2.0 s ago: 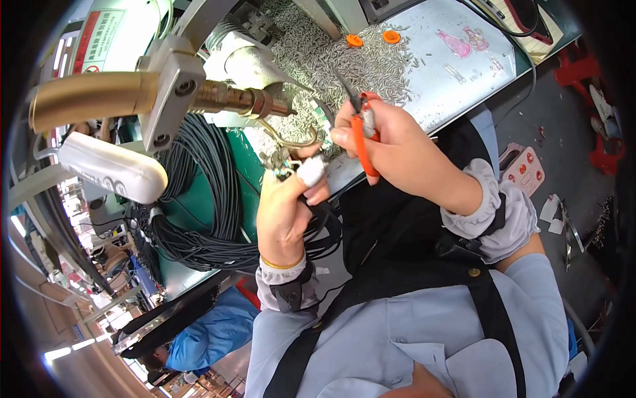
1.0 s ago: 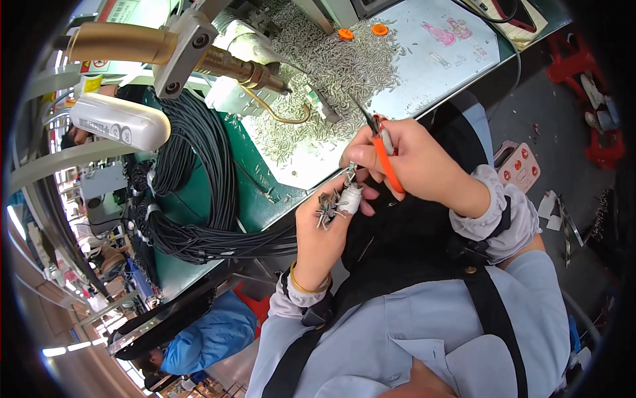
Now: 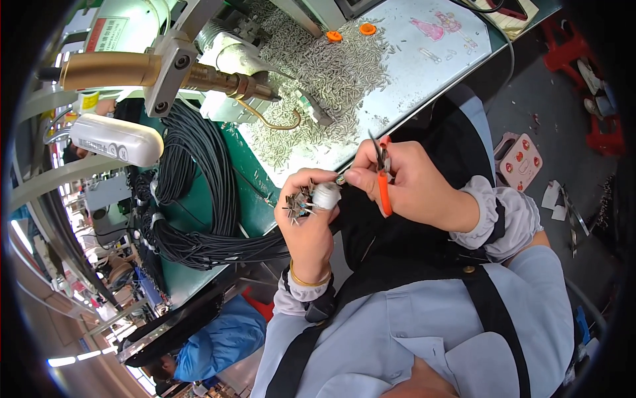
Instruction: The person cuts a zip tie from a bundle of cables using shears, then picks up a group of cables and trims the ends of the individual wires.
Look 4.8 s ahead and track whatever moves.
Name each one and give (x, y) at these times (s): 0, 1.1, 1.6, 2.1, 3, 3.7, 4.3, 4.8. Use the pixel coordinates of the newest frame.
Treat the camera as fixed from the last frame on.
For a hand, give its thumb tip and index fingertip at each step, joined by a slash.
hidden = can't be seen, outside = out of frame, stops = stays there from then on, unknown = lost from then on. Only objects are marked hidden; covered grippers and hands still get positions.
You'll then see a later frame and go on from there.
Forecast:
orange-handled shears: (383, 171) (394, 202) (396, 185) (391, 156) (376, 126) (320, 89) (370, 109) (356, 149)
bundle of black cables with connectors: (301, 204) (300, 193) (306, 205) (306, 196) (284, 149) (275, 139) (281, 170) (310, 215)
left hand: (337, 191)/(325, 177) (336, 192)/(330, 183) (343, 196)/(330, 179) (338, 192)/(329, 176) (300, 133)/(296, 129) (285, 125)/(285, 119) (313, 163)/(314, 146) (329, 189)/(327, 176)
right hand: (350, 172)/(367, 187) (359, 187)/(329, 174) (360, 184)/(357, 178) (357, 167)/(353, 171) (345, 138)/(366, 152) (310, 105)/(320, 106) (343, 124)/(344, 125) (339, 164)/(355, 163)

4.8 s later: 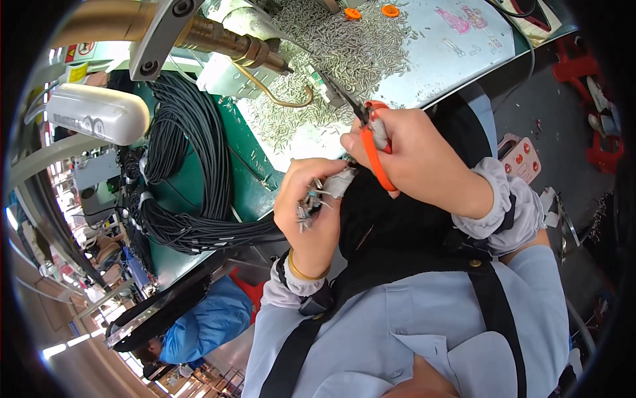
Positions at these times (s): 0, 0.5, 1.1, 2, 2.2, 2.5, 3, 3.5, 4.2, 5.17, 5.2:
orange-handled shears: (370, 134) (381, 187) (386, 172) (374, 179) (387, 146) (332, 64) (329, 70) (375, 92) (369, 132) (371, 153) (372, 152)
bundle of black cables with connectors: (313, 202) (290, 177) (324, 208) (284, 177) (280, 129) (274, 105) (275, 111) (276, 143) (303, 187) (309, 188) (309, 189)
left hand: (335, 175)/(334, 161) (332, 177)/(325, 166) (346, 186)/(339, 175) (325, 168)/(319, 157) (307, 120)/(305, 113) (298, 96)/(294, 96) (295, 99)/(291, 99) (313, 131)/(314, 116) (327, 164)/(321, 156) (341, 175)/(331, 163) (341, 176)/(332, 164)
right hand: (351, 149)/(368, 149) (359, 168)/(333, 155) (365, 171)/(364, 164) (360, 188)/(387, 184) (357, 151)/(376, 162) (324, 80)/(332, 85) (327, 82)/(331, 86) (346, 106)/(357, 109) (343, 166)/(353, 167) (363, 152)/(371, 145) (362, 153)/(369, 147)

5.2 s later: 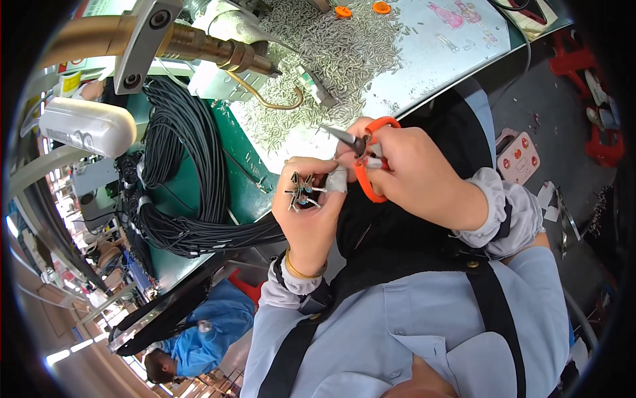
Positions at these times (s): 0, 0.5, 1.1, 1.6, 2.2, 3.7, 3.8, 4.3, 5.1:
orange-handled shears: (365, 152) (384, 154) (382, 148) (321, 65) (336, 72) (374, 190) (375, 188) (380, 171) (321, 66)
bundle of black cables with connectors: (303, 191) (297, 174) (274, 135) (267, 108) (266, 117) (289, 176) (295, 193) (277, 182) (265, 106)
left hand: (335, 177)/(326, 165) (331, 176)/(325, 157) (307, 134)/(304, 124) (281, 98)/(283, 98) (291, 111)/(298, 104) (331, 182)/(324, 165) (331, 178)/(322, 165) (324, 179)/(311, 162) (285, 98)/(286, 94)
right hand: (354, 154)/(362, 148) (351, 166)/(364, 158) (352, 161)/(373, 171) (321, 81)/(319, 84) (324, 92)/(328, 91) (365, 158)/(347, 152) (365, 161)/(354, 157) (358, 176)/(372, 172) (319, 82)/(325, 84)

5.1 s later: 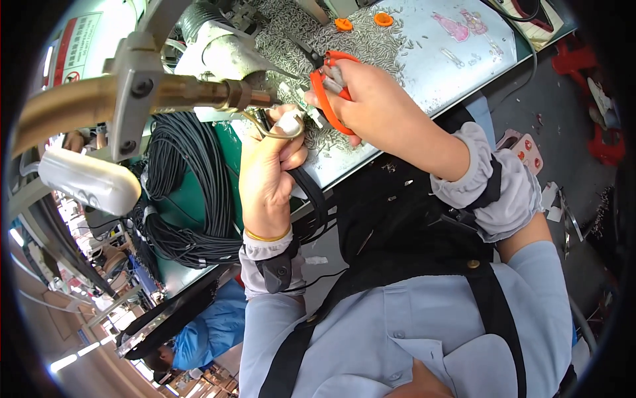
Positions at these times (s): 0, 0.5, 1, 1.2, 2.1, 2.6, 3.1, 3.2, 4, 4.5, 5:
orange-handled shears: (323, 82) (324, 83) (371, 124) (362, 172) (369, 160) (376, 209) (389, 216) (394, 219) (383, 170) (324, 80) (327, 85)
bundle of black cables with connectors: (266, 124) (267, 128) (283, 171) (323, 199) (301, 207) (294, 194) (305, 225) (303, 205) (276, 151) (266, 124) (266, 127)
left hand: (286, 115)/(287, 110) (288, 118)/(288, 108) (315, 168)/(317, 149) (340, 188)/(347, 170) (330, 190)/(327, 187) (337, 196)/(331, 186) (338, 203)/(329, 189) (335, 203)/(327, 185) (309, 151)/(307, 142) (288, 116)/(285, 115) (288, 125)/(287, 122)
right hand: (321, 99)/(327, 100) (325, 97)/(326, 97) (347, 131)/(353, 122) (339, 174)/(334, 160) (342, 187)/(354, 203) (368, 189)/(345, 180) (369, 190)/(352, 181) (369, 186)/(355, 178) (356, 181)/(380, 183) (317, 95)/(325, 97) (320, 103)/(330, 101)

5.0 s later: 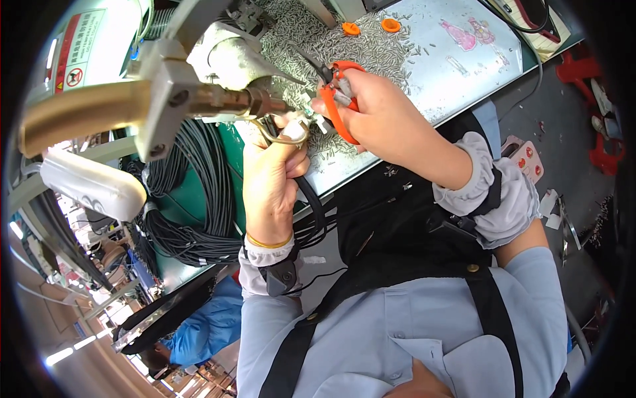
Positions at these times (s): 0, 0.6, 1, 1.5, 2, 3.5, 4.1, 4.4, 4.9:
orange-handled shears: (333, 90) (370, 170) (376, 174) (390, 205) (406, 213) (382, 130) (331, 87) (335, 88) (368, 164)
bundle of black cables with connectors: (270, 129) (327, 200) (297, 208) (291, 209) (296, 210) (284, 150) (274, 132) (269, 131) (330, 191)
left hand: (293, 128)/(292, 126) (349, 198)/(355, 180) (334, 202)/(328, 188) (334, 208)/(336, 192) (340, 205)/(333, 185) (303, 131)/(300, 125) (294, 120)/(289, 120) (293, 125)/(295, 116) (351, 188)/(354, 174)
right hand: (325, 107)/(334, 106) (347, 183)/(355, 173) (356, 183)/(368, 181) (372, 187)/(351, 181) (364, 198)/(356, 182) (349, 139)/(367, 150) (318, 99)/(332, 102) (321, 100)/(335, 102) (347, 158)/(361, 155)

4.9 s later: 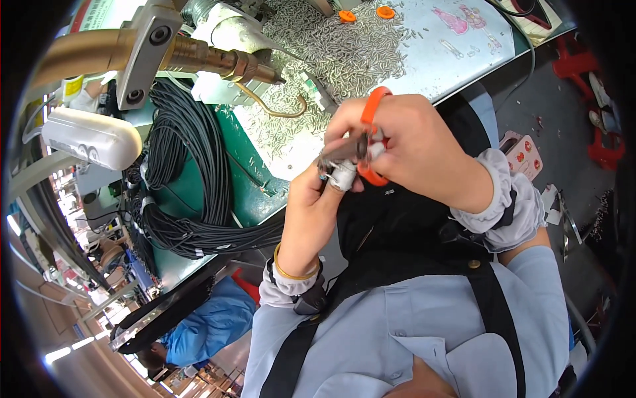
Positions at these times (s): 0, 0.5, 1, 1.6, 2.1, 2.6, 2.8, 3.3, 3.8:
orange-handled shears: (366, 141) (370, 161) (392, 196) (402, 197) (406, 206) (378, 183) (379, 176) (327, 70) (325, 76)
bundle of black cables with connectors: (328, 171) (291, 170) (299, 176) (300, 172) (308, 179) (293, 187) (287, 160) (275, 112) (270, 118)
left hand: (349, 170)/(352, 155) (321, 176)/(312, 154) (327, 185)/(319, 152) (336, 180)/(336, 158) (339, 181)/(337, 168) (334, 184)/(323, 159) (323, 160)/(318, 141) (292, 102)/(286, 104) (290, 111)/(286, 109)
right hand: (344, 135)/(359, 133) (341, 173)/(352, 163) (362, 168)/(352, 153) (367, 167)/(357, 151) (373, 170)/(368, 160) (370, 193)/(397, 183) (358, 182)/(386, 182) (318, 85)/(330, 90) (321, 88)/(325, 87)

